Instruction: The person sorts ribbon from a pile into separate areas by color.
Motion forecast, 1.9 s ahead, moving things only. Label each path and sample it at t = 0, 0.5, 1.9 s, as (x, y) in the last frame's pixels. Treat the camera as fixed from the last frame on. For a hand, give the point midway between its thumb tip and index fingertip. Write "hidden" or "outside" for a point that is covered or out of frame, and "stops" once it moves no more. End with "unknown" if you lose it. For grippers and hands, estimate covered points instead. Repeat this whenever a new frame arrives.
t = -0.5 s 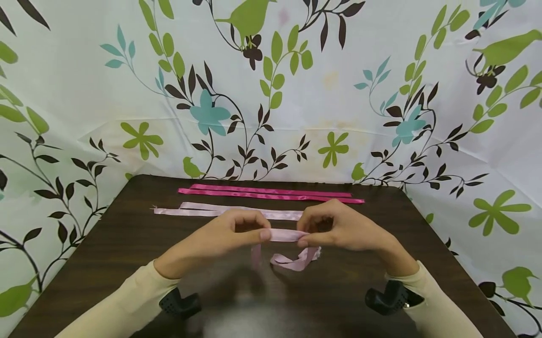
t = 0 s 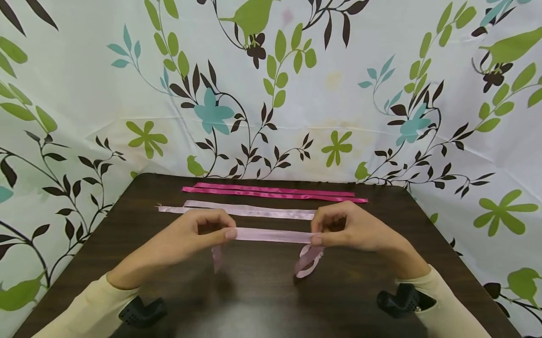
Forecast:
light pink satin ribbon: (278, 236) (270, 223) (260, 215)
left hand: (229, 238) (184, 213) (141, 206)
right hand: (315, 243) (338, 236) (359, 224)

